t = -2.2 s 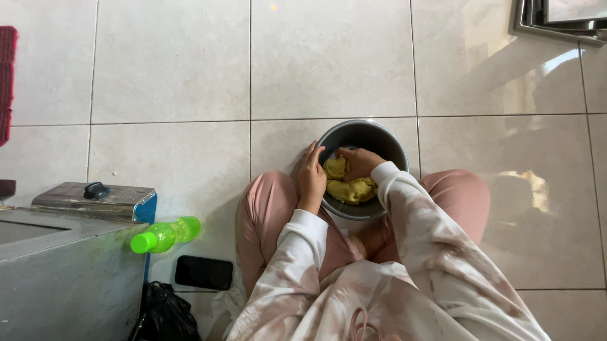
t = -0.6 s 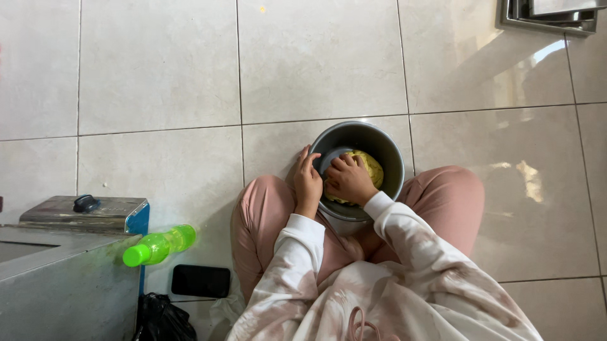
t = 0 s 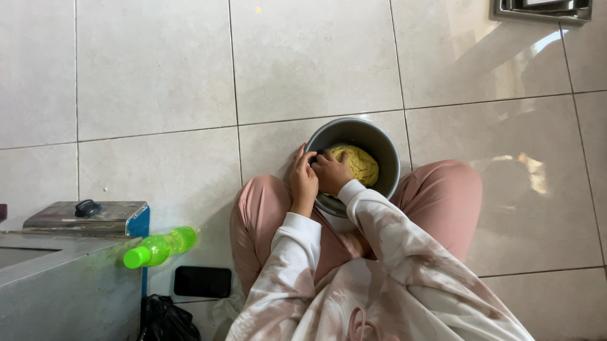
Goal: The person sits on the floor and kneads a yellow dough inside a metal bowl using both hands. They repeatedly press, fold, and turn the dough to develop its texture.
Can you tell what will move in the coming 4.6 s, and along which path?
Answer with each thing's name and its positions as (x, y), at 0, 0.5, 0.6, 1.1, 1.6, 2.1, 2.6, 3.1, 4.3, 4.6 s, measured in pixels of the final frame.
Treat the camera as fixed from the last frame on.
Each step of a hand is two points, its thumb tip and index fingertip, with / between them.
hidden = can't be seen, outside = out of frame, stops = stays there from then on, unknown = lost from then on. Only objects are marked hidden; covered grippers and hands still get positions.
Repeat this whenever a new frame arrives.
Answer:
left hand: (307, 164)/(316, 153) (307, 163)/(316, 150) (308, 163)/(316, 151) (306, 164)/(316, 151) (352, 161)/(360, 159) (376, 168)/(373, 161) (364, 189)/(373, 167) (374, 171)/(374, 158) (354, 172)/(341, 151) (349, 177)/(341, 159)
right hand: (316, 179)/(316, 169) (337, 175)/(337, 160) (354, 166)/(358, 148) (349, 172)/(354, 163) (390, 152)/(398, 135) (392, 152)/(393, 136) (391, 154)/(392, 139) (392, 152)/(393, 137) (356, 172)/(360, 148) (362, 175)/(366, 156)

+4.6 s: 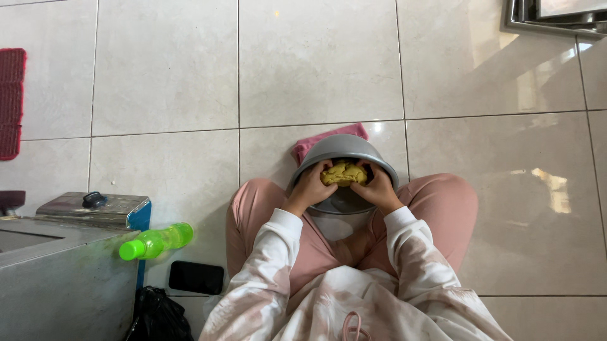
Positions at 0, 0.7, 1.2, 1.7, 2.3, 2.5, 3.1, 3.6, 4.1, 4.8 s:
yellow dough: (343, 174) (345, 157) (343, 158) (343, 170) (343, 180) (342, 180) (342, 183) (342, 184) (341, 185) (346, 182)
gray metal bowl: (343, 175) (344, 159) (344, 159) (348, 163) (348, 174) stops
left hand: (338, 184)/(332, 166) (331, 167)/(333, 163) (328, 182)/(329, 182) (306, 168)/(303, 137) (305, 177)/(307, 148) (304, 176)/(305, 147) (299, 168)/(297, 151) stops
right hand: (353, 183)/(357, 164) (360, 165)/(361, 155) (357, 182)/(356, 175) (348, 197)/(350, 193) (346, 204)/(347, 201) (344, 202)/(343, 200) (325, 179)/(324, 170) (318, 181)/(323, 173) (317, 186)/(323, 177) (312, 174)/(314, 165)

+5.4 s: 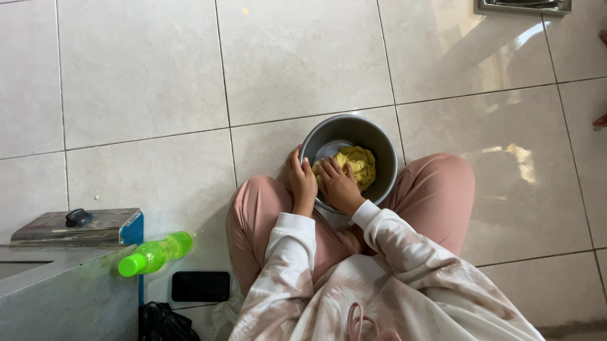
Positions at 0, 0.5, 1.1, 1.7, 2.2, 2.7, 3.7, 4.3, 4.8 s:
left hand: (304, 158)/(299, 146) (327, 164)/(334, 157) (360, 168)/(363, 161) (373, 173)/(353, 152) (357, 181)/(359, 169) (358, 197)/(359, 192) (305, 164)/(307, 140) (325, 165)/(321, 142) (302, 161)/(302, 142)
right hand: (323, 185)/(318, 166) (384, 151)/(394, 132) (382, 154)/(391, 134) (387, 155)/(390, 136) (385, 157)/(387, 137) (382, 158)/(385, 138) (386, 152)/(392, 132) (379, 155)/(388, 132) (320, 181)/(313, 164)

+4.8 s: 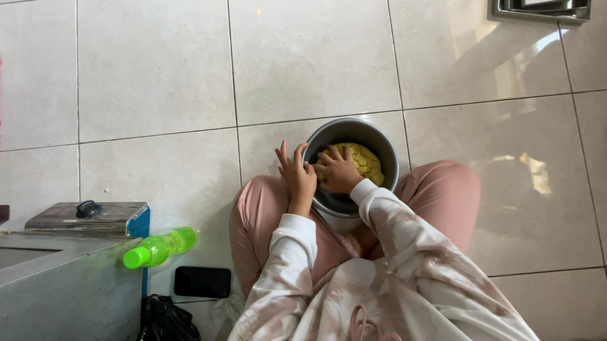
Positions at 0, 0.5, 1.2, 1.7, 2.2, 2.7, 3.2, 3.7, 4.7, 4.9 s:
left hand: (305, 163)/(306, 145) (309, 162)/(303, 143) (305, 159)/(300, 145) (304, 159)/(301, 147) (313, 159)/(318, 145) (379, 163)/(375, 152) (363, 184)/(372, 167) (378, 161)/(375, 154) (336, 148)/(337, 153) (338, 149)/(337, 150)
right hand: (323, 184)/(316, 167) (336, 185)/(322, 170) (345, 192)/(328, 178) (315, 177)/(320, 172) (387, 161)/(384, 142) (390, 156)/(391, 134) (391, 156)/(393, 135) (392, 155)/(394, 134) (353, 155)/(352, 152) (351, 151)/(350, 141)

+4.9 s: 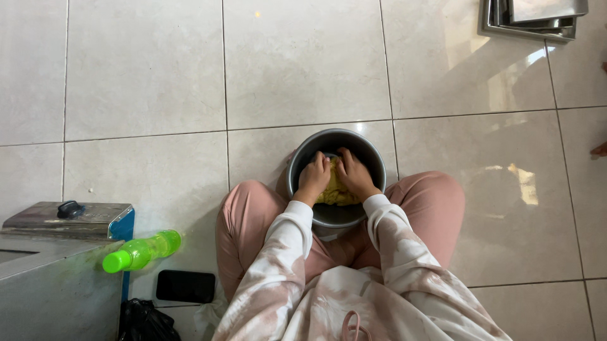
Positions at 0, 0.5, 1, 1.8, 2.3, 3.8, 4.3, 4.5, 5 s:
yellow dough: (336, 182) (335, 188) (336, 185) (338, 187) (336, 164) (335, 187) (329, 188) stops
left hand: (326, 158)/(325, 159) (330, 164)/(332, 163) (332, 158)/(324, 158) (341, 189)/(321, 165) (333, 171)/(329, 154) (294, 171)/(305, 158) (297, 168)/(308, 154) stops
right hand: (338, 160)/(338, 150) (344, 167)/(342, 167) (336, 161)/(342, 161) (336, 188)/(342, 168) (339, 174)/(342, 152) (305, 185)/(311, 170) (337, 167)/(342, 158) (336, 170)/(344, 162) (330, 166)/(333, 156)

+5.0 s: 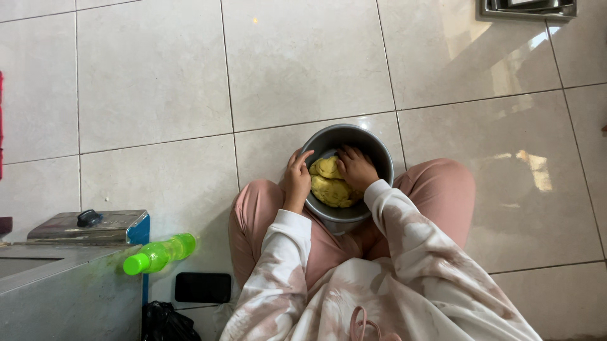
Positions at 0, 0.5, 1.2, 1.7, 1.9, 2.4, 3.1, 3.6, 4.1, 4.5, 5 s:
left hand: (303, 162)/(313, 148) (303, 165)/(313, 148) (373, 191)/(369, 171) (368, 187)/(369, 167) (369, 174)/(366, 165) (376, 188)/(365, 164) (371, 170)/(364, 160) (366, 189)/(371, 160) (357, 177)/(367, 171) (331, 160)/(339, 155) (300, 160)/(307, 146)
right hand: (336, 159)/(338, 150) (344, 171)/(347, 163) (380, 155)/(382, 140) (381, 155)/(382, 142) (379, 156)/(380, 142) (381, 154)/(382, 141) (379, 153)/(381, 140) (379, 153)/(380, 140) (378, 154)/(379, 141) (381, 156)/(376, 142) (314, 181)/(315, 164)

